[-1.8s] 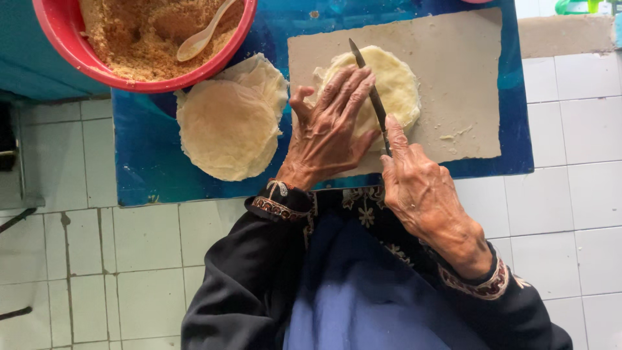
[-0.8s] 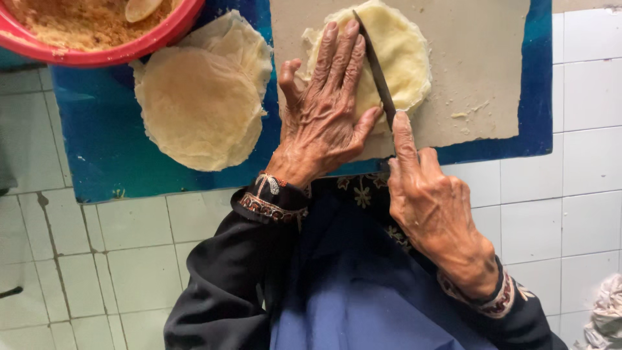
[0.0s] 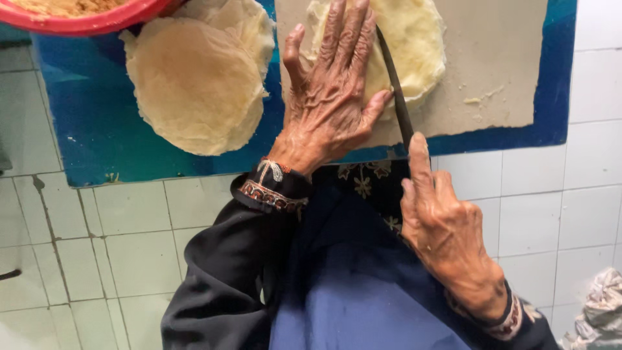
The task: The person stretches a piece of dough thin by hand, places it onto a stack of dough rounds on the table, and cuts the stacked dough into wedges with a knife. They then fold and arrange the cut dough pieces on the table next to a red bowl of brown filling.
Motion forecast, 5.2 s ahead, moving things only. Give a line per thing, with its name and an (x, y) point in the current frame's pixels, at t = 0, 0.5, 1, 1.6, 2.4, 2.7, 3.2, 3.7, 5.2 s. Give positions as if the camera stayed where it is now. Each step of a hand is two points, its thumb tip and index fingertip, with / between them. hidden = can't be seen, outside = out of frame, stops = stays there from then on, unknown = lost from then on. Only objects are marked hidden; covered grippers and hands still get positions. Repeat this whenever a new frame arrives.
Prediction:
knife with dark handle: (405, 124) (401, 123) (412, 153) (452, 206) (403, 84) (391, 54) (397, 66) (392, 76) (392, 105)
left hand: (386, 93)/(366, 15) (384, 86)/(364, 10) (383, 89)/(360, 15) (382, 90)/(359, 2) (381, 84)/outside (380, 81)/outside (382, 75)/outside (378, 80)/outside (370, 69)/outside
right hand: (403, 177)/(418, 127) (403, 187)/(415, 138) (412, 210)/(423, 164) (457, 257)/(476, 202) (404, 139)/(422, 76) (395, 125)/(408, 54) (399, 134)/(412, 63) (391, 148)/(407, 85) (391, 176)/(406, 118)

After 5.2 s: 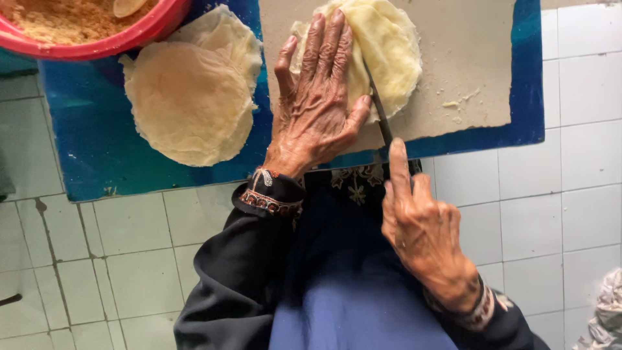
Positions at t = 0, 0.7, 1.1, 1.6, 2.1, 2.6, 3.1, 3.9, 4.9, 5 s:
knife with dark handle: (386, 131) (405, 142) (393, 132) (377, 79) (372, 74) (389, 120) (414, 191) outside outside outside
thin half-round dough sheet: hidden hidden hidden hidden hidden hidden (387, 19) (387, 19) outside outside
left hand: (365, 102)/(342, 23) (363, 98)/(340, 21) (362, 97)/(340, 17) (362, 93)/(338, 8) (360, 88)/(336, 7) (363, 91)/(339, 6) (358, 88)/(333, 7) (353, 77)/outside (359, 76)/outside (359, 78)/outside
right hand: (389, 192)/(399, 143) (411, 195)/(423, 147) (402, 184)/(417, 131) (385, 137)/(393, 78) (380, 126)/(380, 62) (396, 179)/(403, 126) (421, 247)/(429, 198) (472, 19)/outside (398, 30)/(409, 28) (407, 24)/(416, 25)

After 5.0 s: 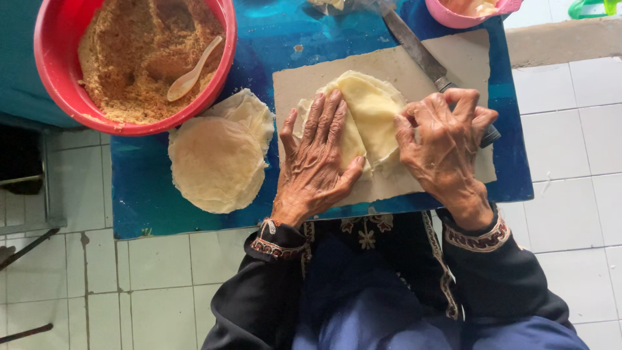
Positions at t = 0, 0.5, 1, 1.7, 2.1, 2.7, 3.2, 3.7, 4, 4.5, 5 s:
thin half-round dough sheet: (375, 109) (385, 116) (387, 120) (383, 127) (384, 126) (385, 135) (387, 135) (385, 133) (411, 121) (460, 200) (402, 251)
left hand: (361, 162)/(340, 100) (363, 166)/(348, 104) (367, 169)/(353, 110) (370, 172)/(354, 119) (373, 175)/(357, 125) (374, 175)/(361, 121) (375, 176)/(367, 121) (375, 175)/(367, 122) (375, 175)/(371, 125) (395, 203)/(370, 134) (384, 241)/(391, 238)
right hand: (398, 121)/(405, 122) (415, 146)/(415, 132) (409, 147)/(410, 140) (368, 107)/(378, 96) (384, 96)/(386, 94) (377, 103)/(379, 96) (384, 100)/(384, 100) (383, 90)/(384, 90) (443, 90)/(434, 91) (490, 156)/(471, 150) (433, 230)/(419, 214)

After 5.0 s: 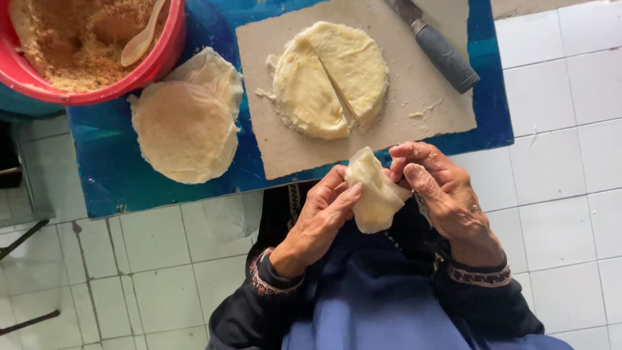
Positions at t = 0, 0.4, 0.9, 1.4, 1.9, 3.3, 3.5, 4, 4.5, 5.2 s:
thin half-round dough sheet: (374, 192) (366, 214) (356, 214) (350, 218) (346, 223) (361, 222) (378, 222) (393, 33) (342, 42) (353, 60)
left hand: (356, 186)/(365, 183) (332, 201)/(349, 178) (326, 208)/(343, 187) (328, 217)/(340, 198) (318, 222)/(334, 204) (334, 227)/(332, 213) (353, 228)/(347, 209) (332, 128)/(321, 92) (333, 120)/(316, 77) (336, 125)/(318, 81)
right hand: (409, 169)/(394, 155) (408, 218)/(401, 203) (385, 230)/(387, 214) (382, 230)/(387, 222) (381, 242)/(381, 231) (387, 238)/(388, 226) (404, 238)/(405, 225) (421, 37)/(427, 10) (369, 66)/(356, 63) (382, 115)/(368, 98)

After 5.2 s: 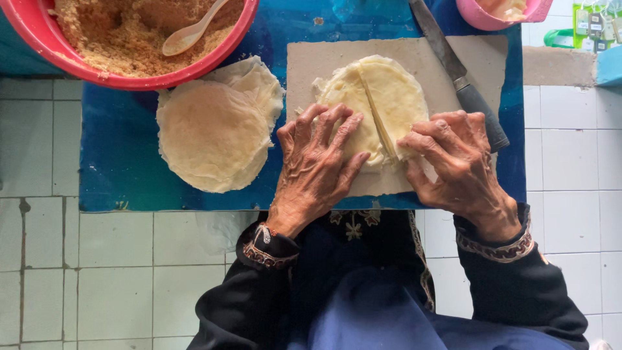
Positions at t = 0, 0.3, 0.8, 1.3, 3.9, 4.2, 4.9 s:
half-round stack of dough sheets: (400, 105) (400, 105) (400, 105) (397, 104) hidden (410, 64) (410, 111)
left hand: (366, 160)/(359, 115) (373, 180)/(357, 114) (368, 177)/(363, 129) (368, 176)/(363, 128) (370, 178)/(369, 129) stops
right hand: (410, 159)/(404, 141) (404, 168)/(399, 147) (391, 169)/(398, 130) (404, 149)/(401, 130) unknown

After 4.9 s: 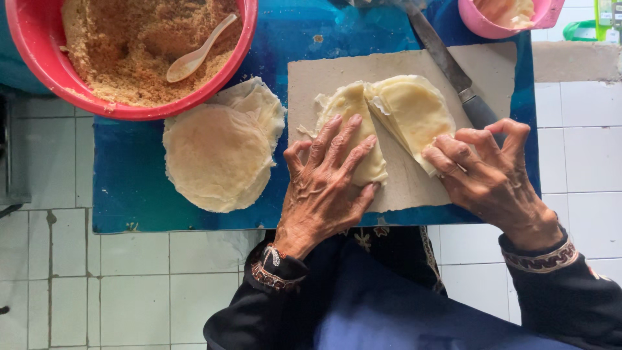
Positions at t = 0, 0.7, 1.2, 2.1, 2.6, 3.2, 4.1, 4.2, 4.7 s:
knife with dark handle: (463, 85) (479, 99) (412, 159) (386, 161) (384, 163) (409, 166) (384, 159) (399, 179) (409, 196)
left hand: (372, 191)/(372, 140) (372, 192)/(370, 130) (372, 191)/(369, 131) (369, 189)/(365, 133) (363, 188)/(362, 132) (366, 188)/(365, 132) (369, 190)/(367, 133) (368, 185)/(364, 130) (343, 113)/(329, 86)
right hand: (437, 164)/(426, 149) (503, 144)/(504, 117) (424, 200)/(429, 161) (393, 206)/(395, 169) (387, 205)/(391, 166) (407, 208)/(422, 165) (389, 201)/(393, 163) (399, 220)/(405, 184) (409, 237)/(418, 203)

